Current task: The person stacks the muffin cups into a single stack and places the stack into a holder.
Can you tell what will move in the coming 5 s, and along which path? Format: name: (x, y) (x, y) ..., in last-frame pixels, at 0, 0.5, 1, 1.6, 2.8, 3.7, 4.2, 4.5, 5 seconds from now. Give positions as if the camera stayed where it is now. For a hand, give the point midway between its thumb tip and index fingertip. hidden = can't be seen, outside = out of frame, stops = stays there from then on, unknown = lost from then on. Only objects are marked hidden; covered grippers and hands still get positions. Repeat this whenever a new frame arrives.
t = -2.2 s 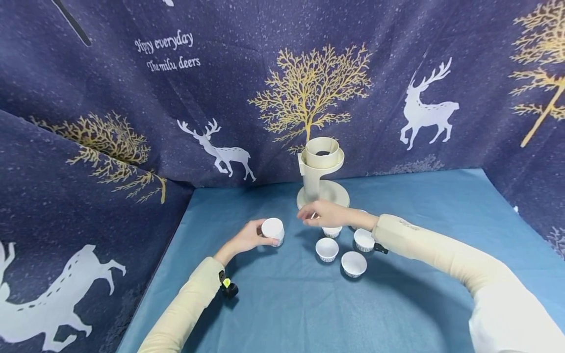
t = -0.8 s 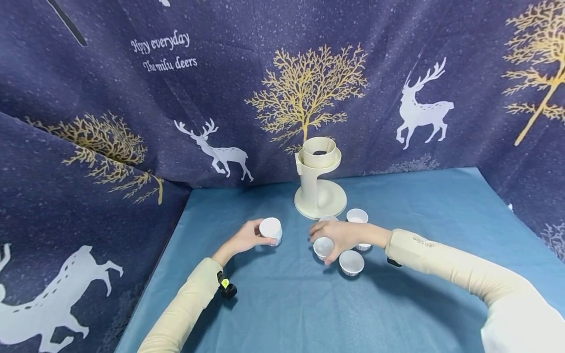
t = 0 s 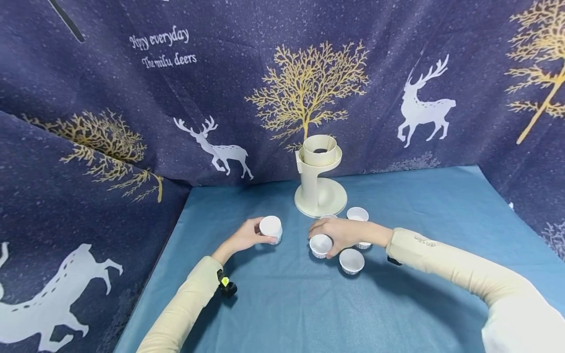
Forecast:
white fluted muffin cup: (320, 246) (314, 241) (308, 234) (304, 229) (291, 225) (280, 220) (272, 221) (268, 220) (269, 225)
right hand: (317, 250) (309, 245) (302, 238) (299, 231) (284, 228) (274, 223) (266, 223) (263, 221) (264, 228)

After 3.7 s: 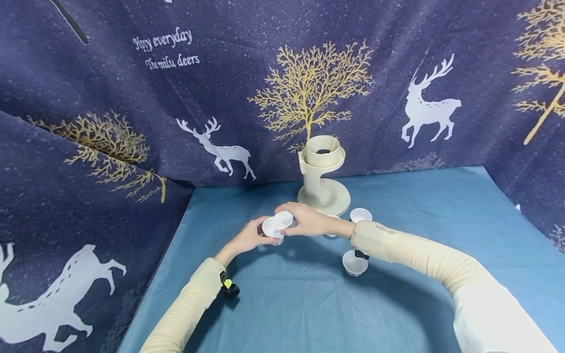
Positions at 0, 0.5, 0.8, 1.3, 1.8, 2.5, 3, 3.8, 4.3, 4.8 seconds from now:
white fluted muffin cup: (282, 221) (275, 222) (271, 221) (272, 225) stops
right hand: (277, 224) (269, 224) (265, 222) (267, 229) (267, 228) (279, 220) (289, 217) (308, 217) (318, 215) (324, 220)

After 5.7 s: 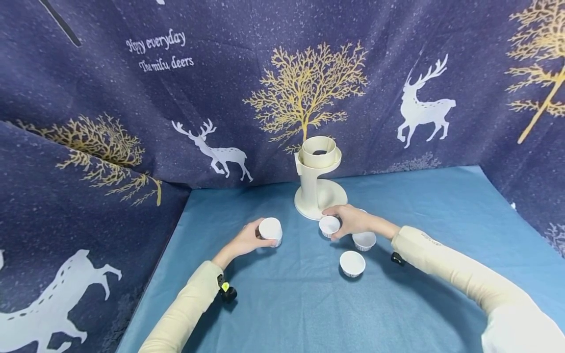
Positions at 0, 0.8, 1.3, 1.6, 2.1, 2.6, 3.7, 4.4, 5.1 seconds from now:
white fluted muffin cup: (329, 227) (326, 225) (322, 224) (318, 223) (312, 222) (305, 224) (281, 216) (267, 222) (268, 227)
right hand: (326, 226) (321, 226) (318, 225) (313, 226) (307, 224) (299, 226) (274, 217) (262, 223) (264, 230)

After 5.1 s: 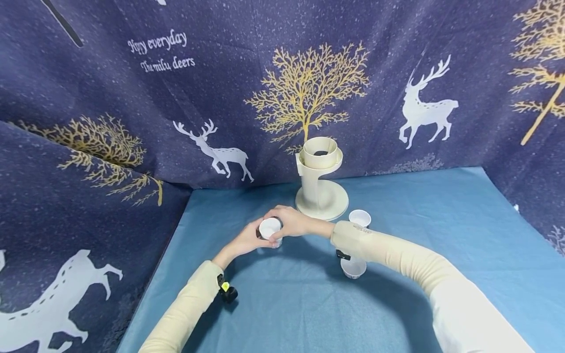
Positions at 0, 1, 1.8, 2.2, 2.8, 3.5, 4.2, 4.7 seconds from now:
white fluted muffin cup: (353, 266) (353, 266) (353, 266) (353, 266) (353, 266) (353, 266) (348, 261) (337, 254)
right hand: (265, 231) (269, 218) (290, 224) (305, 231) (331, 244) (345, 259) (344, 263) (332, 257)

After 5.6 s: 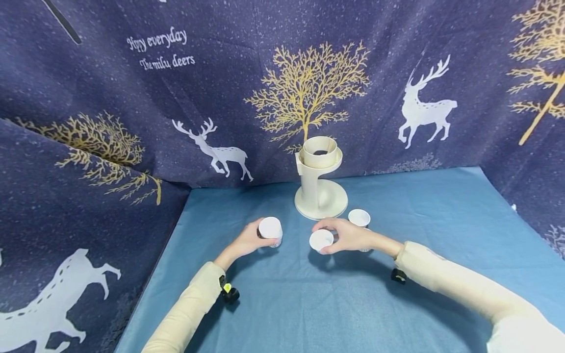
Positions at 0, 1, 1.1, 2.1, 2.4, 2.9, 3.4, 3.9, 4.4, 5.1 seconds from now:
white fluted muffin cup: (321, 241) (313, 230) (309, 227) (284, 217) (277, 218) (270, 220) (267, 224) (269, 227) stops
right hand: (317, 243) (307, 232) (303, 228) (278, 217) (271, 217) (265, 220) (261, 224) (264, 228) (266, 226) (284, 221)

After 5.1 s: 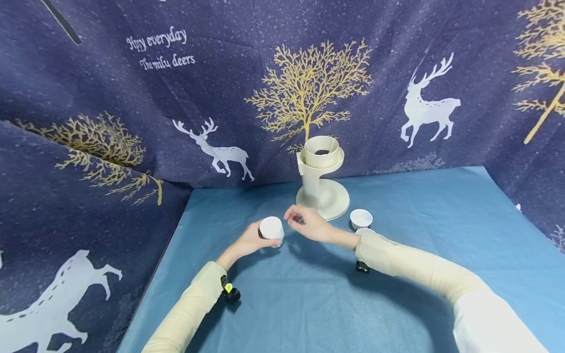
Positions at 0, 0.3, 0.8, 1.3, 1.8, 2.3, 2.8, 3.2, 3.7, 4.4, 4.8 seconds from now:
white fluted muffin cup: (361, 220) (361, 220) (361, 220) (361, 220) (361, 220) (361, 220) (360, 220) (360, 220) (356, 216) (349, 213) (344, 215)
right hand: (286, 222) (296, 222) (314, 214) (339, 212) (357, 213) (362, 217) (357, 218) (357, 219) (352, 214) (344, 214) (339, 215)

